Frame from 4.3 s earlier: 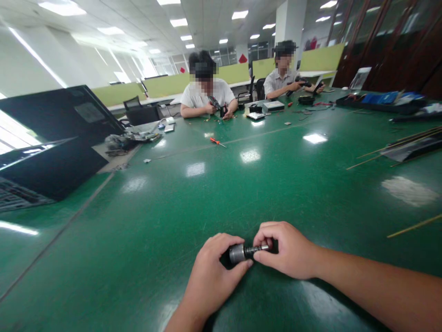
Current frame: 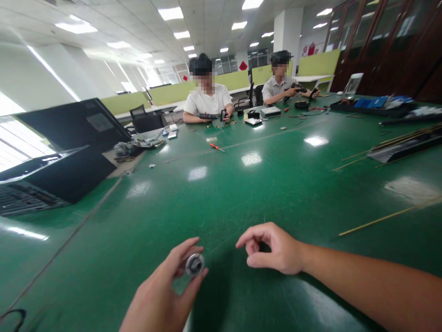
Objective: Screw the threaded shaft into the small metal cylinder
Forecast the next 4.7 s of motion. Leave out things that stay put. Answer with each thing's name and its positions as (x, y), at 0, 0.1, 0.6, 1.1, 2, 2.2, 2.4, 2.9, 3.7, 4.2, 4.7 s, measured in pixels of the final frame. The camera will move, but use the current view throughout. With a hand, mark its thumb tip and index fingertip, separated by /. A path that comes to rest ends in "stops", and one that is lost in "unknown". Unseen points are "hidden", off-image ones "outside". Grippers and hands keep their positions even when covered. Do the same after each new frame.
metal cylinder with threaded shaft: (195, 265) (220, 235) (244, 243) (241, 241) (244, 243) stops
left hand: (213, 260)/(206, 238) (223, 245)/(220, 232) (248, 250)/(248, 238) (243, 247)/(241, 238) (244, 250)/(244, 240) stops
right hand: (247, 267)/(237, 250) (251, 248)/(240, 228) (254, 245)/(243, 236) (251, 244)/(247, 241) (253, 245)/(248, 243) stops

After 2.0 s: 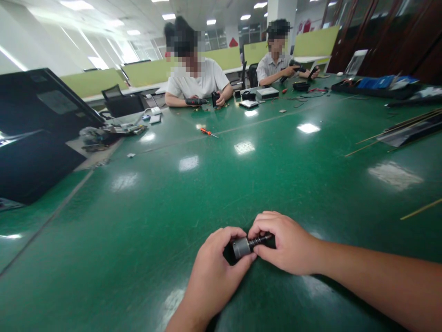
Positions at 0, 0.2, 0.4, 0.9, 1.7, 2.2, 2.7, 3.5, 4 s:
metal cylinder with threaded shaft: (247, 245) (248, 245) (248, 246) (248, 246) (249, 246) (249, 247) (249, 246) (239, 241) (236, 235)
left hand: (248, 254)/(248, 243) (248, 255)/(248, 243) (249, 254)/(248, 242) (249, 255)/(249, 242) (250, 255)/(250, 242) (250, 255)/(250, 242) (250, 255)/(250, 243) (245, 247)/(242, 234) (241, 241)/(234, 231)
right hand: (259, 248)/(253, 246) (259, 248)/(253, 245) (260, 248)/(252, 246) (260, 248)/(253, 245) (260, 248)/(254, 245) (260, 248)/(254, 245) (260, 248)/(254, 245) (252, 235)/(257, 243) (260, 212)/(277, 239)

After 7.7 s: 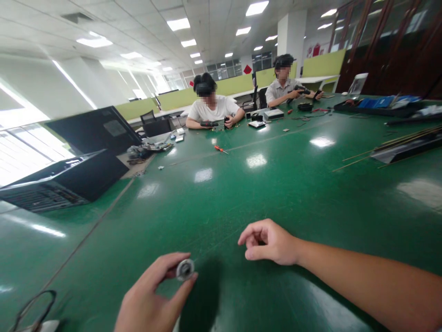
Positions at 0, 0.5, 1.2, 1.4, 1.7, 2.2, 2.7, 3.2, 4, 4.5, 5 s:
metal cylinder with threaded shaft: (185, 269) (238, 238) (238, 238) (238, 238) (237, 238) (236, 237) (235, 235) (235, 235) (236, 236) (238, 238) (238, 238)
left hand: (205, 265)/(201, 253) (238, 244)/(242, 231) (240, 245)/(241, 232) (239, 245)/(240, 232) (239, 245)/(240, 232) (239, 244)/(239, 231) (236, 241)/(237, 230) (237, 241)/(238, 230) (237, 241)/(237, 231) (240, 244)/(240, 233) (240, 244)/(241, 233)
right hand: (245, 260)/(240, 246) (255, 244)/(241, 225) (247, 241)/(245, 239) (247, 240)/(245, 239) (246, 240)/(245, 240) (246, 237)/(245, 239) (245, 236)/(246, 240) (246, 236)/(247, 240) (246, 238)/(248, 241) (247, 241)/(247, 241) (248, 241)/(247, 241)

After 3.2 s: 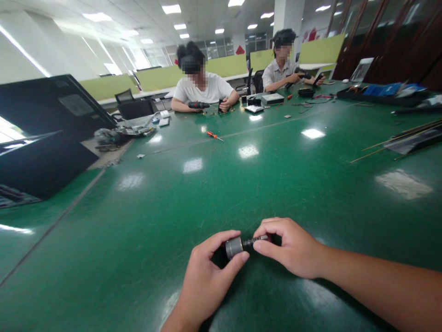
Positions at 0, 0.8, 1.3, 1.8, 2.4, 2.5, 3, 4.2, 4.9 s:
metal cylinder with threaded shaft: (240, 244) (240, 245) (244, 248) (244, 248) (248, 251) stops
left hand: (244, 253)/(242, 236) (243, 253)/(242, 237) (247, 256)/(246, 240) (247, 256)/(246, 240) (250, 260)/(251, 244) stops
right hand: (255, 246)/(256, 251) (254, 248)/(257, 251) (256, 252)/(256, 251) (257, 251)/(255, 251) (257, 253)/(255, 251) stops

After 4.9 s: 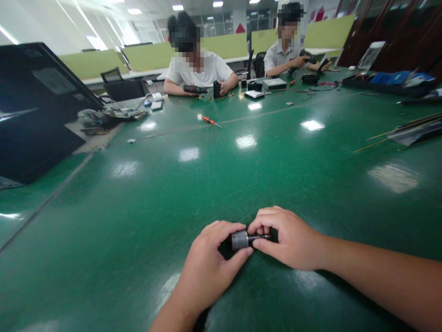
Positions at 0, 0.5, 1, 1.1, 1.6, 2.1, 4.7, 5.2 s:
metal cylinder with threaded shaft: (246, 239) (246, 239) (246, 239) (246, 239) (245, 238) (237, 235) hidden hidden
left hand: (248, 248)/(248, 233) (247, 248)/(248, 233) (249, 248)/(249, 233) (249, 248)/(249, 234) (246, 247)/(246, 232) (241, 243)/(240, 228) unknown
right hand: (256, 242)/(251, 239) (256, 242)/(250, 239) (260, 244)/(251, 239) (258, 244)/(251, 239) (255, 243)/(252, 238) (252, 229)/(261, 241) outside/(249, 300) outside/(248, 299)

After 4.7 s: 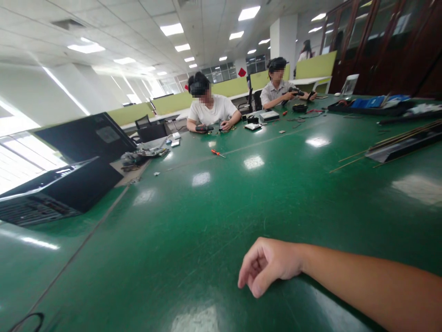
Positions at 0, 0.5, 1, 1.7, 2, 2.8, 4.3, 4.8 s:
metal cylinder with threaded shaft: hidden hidden (183, 270) (241, 247) stops
right hand: (258, 309)/(240, 290) (259, 311)/(239, 289) (246, 267)/(236, 244) (253, 253)/(245, 247) (251, 251)/(245, 247) (252, 250)/(248, 249) stops

